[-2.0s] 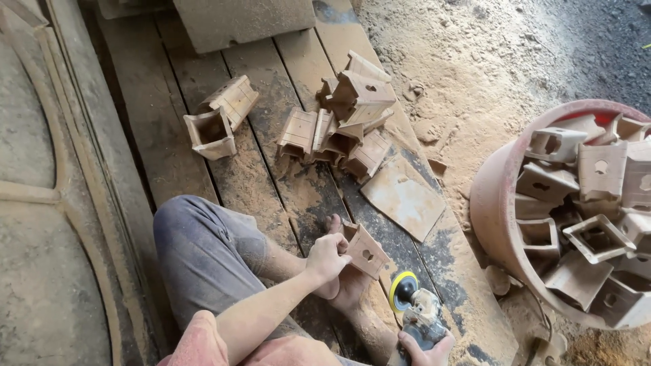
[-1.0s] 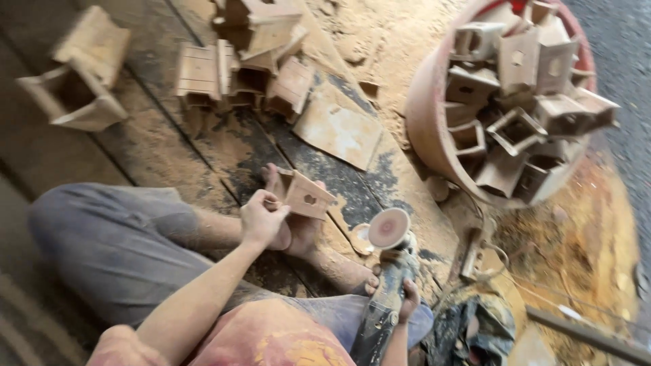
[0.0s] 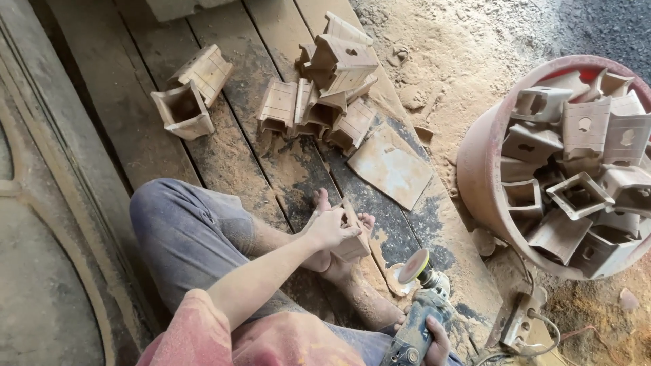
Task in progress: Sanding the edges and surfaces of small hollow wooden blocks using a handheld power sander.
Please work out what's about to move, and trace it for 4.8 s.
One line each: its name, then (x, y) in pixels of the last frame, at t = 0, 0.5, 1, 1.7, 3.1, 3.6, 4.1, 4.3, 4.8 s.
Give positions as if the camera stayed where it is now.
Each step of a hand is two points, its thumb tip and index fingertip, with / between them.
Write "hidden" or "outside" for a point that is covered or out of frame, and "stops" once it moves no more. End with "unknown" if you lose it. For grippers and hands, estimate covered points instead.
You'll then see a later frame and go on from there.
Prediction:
handheld power sander with yellow pad: (420, 317) (408, 313) (396, 289) (366, 263) (385, 287) (394, 299) (390, 299) (378, 293) (380, 300)
hollow wooden block with keyhole: (351, 233) (352, 233) (348, 230) (336, 218) (340, 232) (341, 239) (338, 241) (332, 241) (337, 244)
left hand: (362, 229)/(346, 220) (349, 237)/(345, 220) (335, 246)/(344, 218) (339, 254)/(341, 242) (331, 260)/(321, 253) (328, 263)/(316, 255) (327, 266)/(317, 257) (322, 266)/(314, 260) (323, 264)/(319, 263)
right hand: (429, 319)/(407, 310) (409, 309)/(421, 301) (386, 282)/(411, 276) (350, 267)/(384, 250) (368, 288)/(397, 280) (376, 291)/(406, 287) (370, 297)/(399, 291) (358, 302)/(387, 291) (366, 303)/(394, 293)

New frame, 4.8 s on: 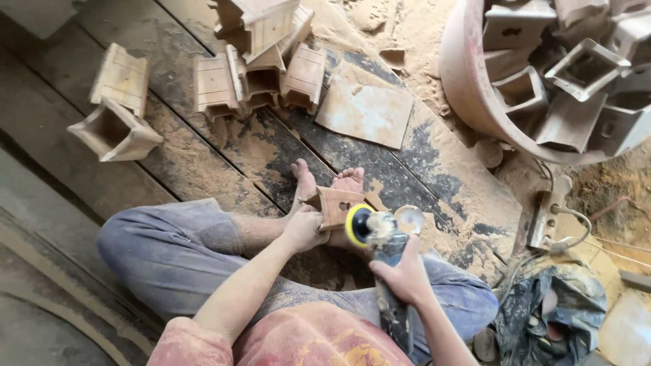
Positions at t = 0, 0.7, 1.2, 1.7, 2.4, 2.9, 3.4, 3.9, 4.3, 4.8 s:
handheld power sander with yellow pad: (388, 256) (422, 264) (425, 281) (413, 258) (367, 229) (385, 238) (364, 235) (364, 246) (396, 246) (399, 242)
hollow wooden block with keyhole: (335, 208) (341, 216) (327, 198) (332, 192) (313, 186) (331, 191) (318, 188) (324, 197) (327, 209) (330, 207)
left hand: (327, 232)/(323, 233) (335, 225)/(341, 206) (328, 221)/(321, 194) (334, 214)/(325, 189) (327, 217)/(327, 200) (334, 221)/(334, 206) (325, 218)/(327, 221) (331, 225)/(319, 228) (327, 235)/(313, 231) (325, 233)/(315, 231)
right hand: (373, 264)/(401, 244) (417, 264)/(425, 255) (444, 273)/(411, 248) (413, 256)/(412, 242) (349, 232)/(380, 206) (370, 233)/(402, 218) (348, 247)/(377, 221) (350, 258)/(377, 232) (376, 251)/(404, 234) (380, 251)/(408, 235)

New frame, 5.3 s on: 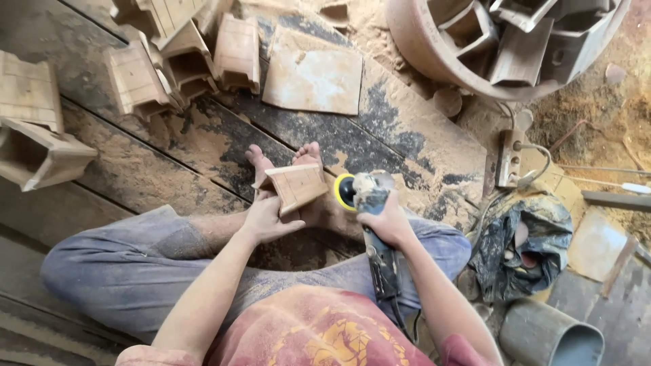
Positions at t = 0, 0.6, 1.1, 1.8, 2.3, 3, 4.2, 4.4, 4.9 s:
handheld power sander with yellow pad: (374, 213) (347, 204) (340, 204) (349, 209) (333, 220) (365, 214) (382, 219) (373, 218) (331, 206)
hollow wooden block with keyhole: (295, 187) (281, 174) (278, 173) (283, 178) (280, 180) (290, 187) (298, 186) (292, 176) (272, 171)
left hand: (303, 218)/(287, 208) (303, 202)/(290, 174) (296, 200)/(288, 188) (291, 207)/(285, 207) (293, 218)/(283, 213) (288, 214)/(281, 213) (291, 202)/(289, 182) (299, 193)/(284, 167) (301, 204)/(299, 188)
right hand: (353, 220)/(380, 200) (327, 218)/(358, 188) (323, 212)/(352, 184) (330, 222)/(358, 195) (318, 238)/(344, 209) (345, 226)/(370, 205) (366, 228)/(395, 211) (355, 219)/(386, 201) (314, 218)/(341, 184)

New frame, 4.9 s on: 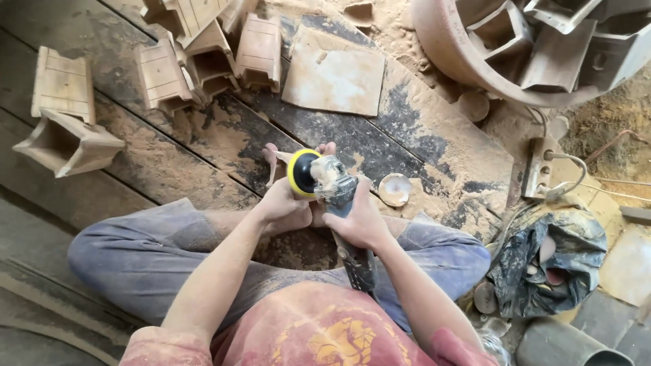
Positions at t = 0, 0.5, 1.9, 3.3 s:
handheld power sander with yellow pad: (342, 206) (379, 208) (339, 234) (390, 225)
hollow wooden block with keyhole: (286, 168) (306, 177) (306, 182) (304, 176)
left hand: (313, 202)/(312, 186) (321, 205)/(317, 198) (301, 218)/(291, 217) (305, 205)/(295, 179)
right hand: (323, 217)/(353, 184) (359, 209)/(390, 193) (328, 254)/(351, 219) (368, 232)/(403, 214)

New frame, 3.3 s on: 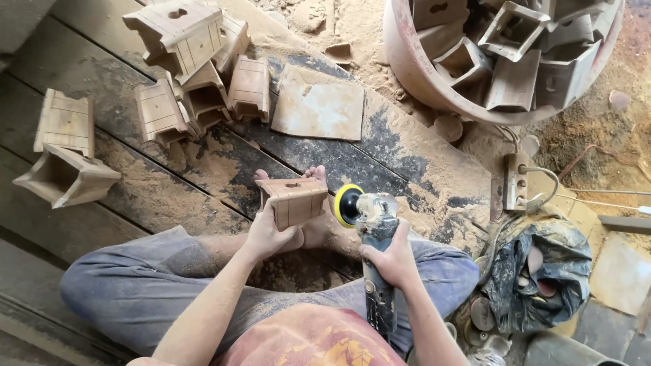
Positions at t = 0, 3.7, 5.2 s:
handheld power sander with yellow pad: (377, 239) (386, 184) (380, 228)
hollow wooden block with keyhole: (294, 200) (194, 73) (194, 73)
hollow wooden block with keyhole: (67, 177) (68, 179) (296, 185)
left hand: (295, 227)/(285, 202) (92, 190)/(32, 164) (299, 196)/(281, 171)
right hand: (356, 247)/(389, 228) (356, 206)/(358, 199) (365, 234)/(393, 209)

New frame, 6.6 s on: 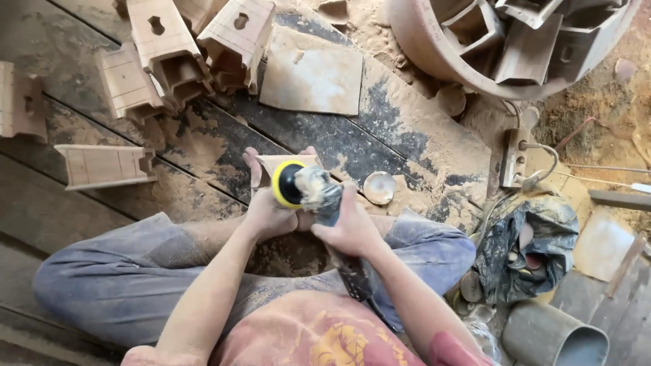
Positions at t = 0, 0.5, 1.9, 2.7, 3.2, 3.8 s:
handheld power sander with yellow pad: (325, 208) (323, 223) (371, 218) (329, 214) (316, 214) (369, 184)
hollow wooden block with keyhole: (277, 171) (287, 174) (297, 189) (287, 180) (274, 206) (297, 194)
left hand: (298, 206)/(298, 201) (297, 214)/(288, 210) (301, 214)/(292, 210) (297, 212)/(288, 211) (267, 173)/(279, 182) (292, 222)/(305, 182)
right hand: (311, 229)/(337, 196) (312, 242)/(336, 210) (347, 233)/(378, 205) (314, 239)/(338, 203) (311, 242)/(336, 202) (359, 205)/(383, 183)

